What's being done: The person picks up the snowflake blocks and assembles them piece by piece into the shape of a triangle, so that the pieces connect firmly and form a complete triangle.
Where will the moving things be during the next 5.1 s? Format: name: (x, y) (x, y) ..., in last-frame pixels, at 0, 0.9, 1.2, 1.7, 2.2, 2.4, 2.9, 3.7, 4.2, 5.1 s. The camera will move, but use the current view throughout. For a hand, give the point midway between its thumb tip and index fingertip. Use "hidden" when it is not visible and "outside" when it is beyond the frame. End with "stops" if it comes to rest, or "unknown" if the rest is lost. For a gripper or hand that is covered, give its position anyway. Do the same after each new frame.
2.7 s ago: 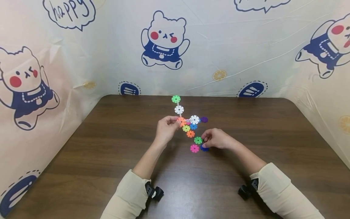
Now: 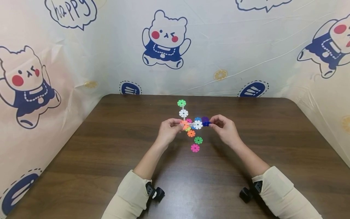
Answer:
green, white and orange snowflake block assembly: (185, 124) (186, 125) (184, 124) (179, 121) stops
dark blue snowflake block: (206, 123) (204, 124) (203, 122) (199, 117) (198, 116) (197, 116) (197, 116) (197, 116) (197, 116) (198, 120)
left hand: (178, 125) (178, 126) (177, 125) (172, 121) stops
right hand: (205, 124) (203, 124) (203, 123) (203, 116) (201, 117) (201, 118) (201, 118) (204, 116) (204, 114) (201, 118)

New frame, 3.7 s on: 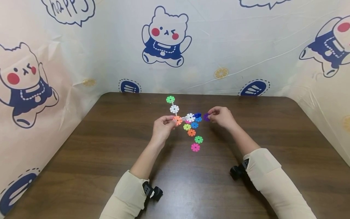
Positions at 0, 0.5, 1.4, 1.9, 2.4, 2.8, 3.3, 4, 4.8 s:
green, white and orange snowflake block assembly: (178, 120) (178, 121) (179, 122) (178, 121) (180, 133) (182, 131) (181, 131) stops
dark blue snowflake block: (197, 116) (198, 116) (198, 119) (198, 118) (197, 123) (195, 124) (193, 126) (190, 124) (189, 124)
purple snowflake block: (207, 117) (207, 115) (204, 118) (204, 117) (203, 121) (201, 123) (198, 124) (195, 122) (194, 121)
left hand: (171, 120) (171, 120) (172, 122) (171, 121) (178, 114) (188, 123) (188, 127) (183, 124) (183, 124)
right hand: (204, 115) (204, 113) (201, 117) (201, 116) (200, 118) (197, 119) (194, 120) (192, 129) (193, 141)

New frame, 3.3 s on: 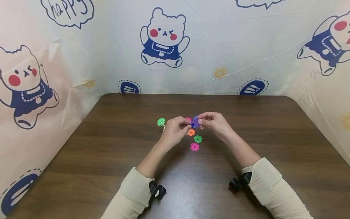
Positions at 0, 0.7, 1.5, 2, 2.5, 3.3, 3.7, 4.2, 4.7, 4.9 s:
green snowflake block: (198, 139) (198, 139) (198, 139) (198, 139) (199, 132) (199, 119) (199, 119) (198, 120) stops
right hand: (193, 120) (191, 129) (192, 140) (195, 138) (196, 130) (199, 118) (199, 118) (197, 120) (193, 124) (191, 126)

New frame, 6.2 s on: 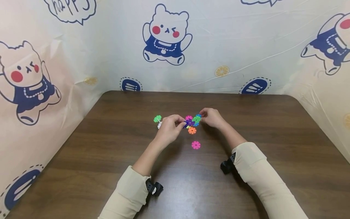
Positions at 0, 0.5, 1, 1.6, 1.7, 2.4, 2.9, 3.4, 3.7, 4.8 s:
light blue snowflake block: (199, 116) (199, 116) (199, 116) (201, 116) (202, 115) (205, 118) (205, 120) (204, 122) (204, 121) (201, 118)
right hand: (196, 116) (195, 116) (195, 117) (199, 115) (199, 114) (203, 117) (203, 119) (202, 120) (201, 120) (199, 117)

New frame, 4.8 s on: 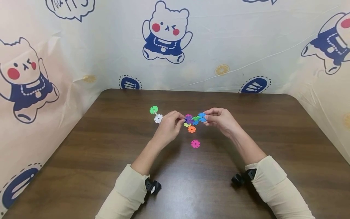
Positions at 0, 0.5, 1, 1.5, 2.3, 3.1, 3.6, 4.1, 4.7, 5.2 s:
green, white and orange snowflake block assembly: (172, 125) (170, 131) (176, 136) (178, 133) (171, 124) (162, 113) (161, 113) (163, 115) (172, 120) (184, 122)
dark blue snowflake block: hidden (188, 122) (194, 123) (196, 121) (186, 114) (175, 102) (173, 102) (178, 105) (188, 114) (197, 121)
purple snowflake block: (189, 120) (195, 120) (200, 121) (202, 118) (190, 111) (178, 99) (176, 99) (181, 102) (192, 111) hidden
green snowflake block: (196, 118) (201, 118) (206, 117) (209, 116) (195, 109) (183, 96) (181, 96) (185, 100) (196, 110) (199, 114)
light blue snowflake block: (202, 117) (207, 116) (212, 115) (215, 114) (198, 107) (185, 93) (183, 93) (187, 97) (199, 107) hidden
pink snowflake block: (195, 144) (195, 144) (195, 144) (195, 144) (195, 144) (195, 144) (196, 144) (195, 138) (195, 118) (197, 112)
left hand: (180, 121) (169, 108) (152, 108) (156, 112) (149, 103) (145, 98) (144, 98) (149, 100) (165, 107) (178, 113)
right hand: (199, 116) (204, 115) (210, 113) (212, 112) (207, 116) (190, 142) (191, 145) (191, 135) (191, 117) (194, 110)

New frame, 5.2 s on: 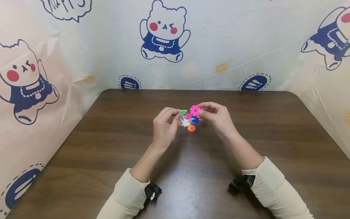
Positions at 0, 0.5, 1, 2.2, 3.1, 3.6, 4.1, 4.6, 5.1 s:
green, white and orange snowflake block assembly: (182, 121) (185, 122) (184, 123) (185, 123) (169, 118) (169, 119) (169, 119) (171, 120) (172, 121)
dark blue snowflake block: (195, 120) (196, 122) (195, 123) (196, 122) (178, 113) (177, 113) (178, 114) stops
green snowflake block: (197, 113) (201, 118) (205, 123) (205, 122) (185, 108) (185, 109) (185, 109) (186, 111) (187, 112)
pink snowflake block: (195, 111) (194, 112) (192, 114) (191, 112) (169, 102) (168, 102) (169, 102) (170, 104) (171, 104)
left hand: (176, 112) (179, 114) (179, 115) (179, 115) (159, 107) (158, 107) (158, 107) (160, 108) (161, 109)
right hand: (193, 109) (191, 110) (190, 112) (189, 109) (194, 112) (190, 117) (189, 120) (192, 119) (195, 116)

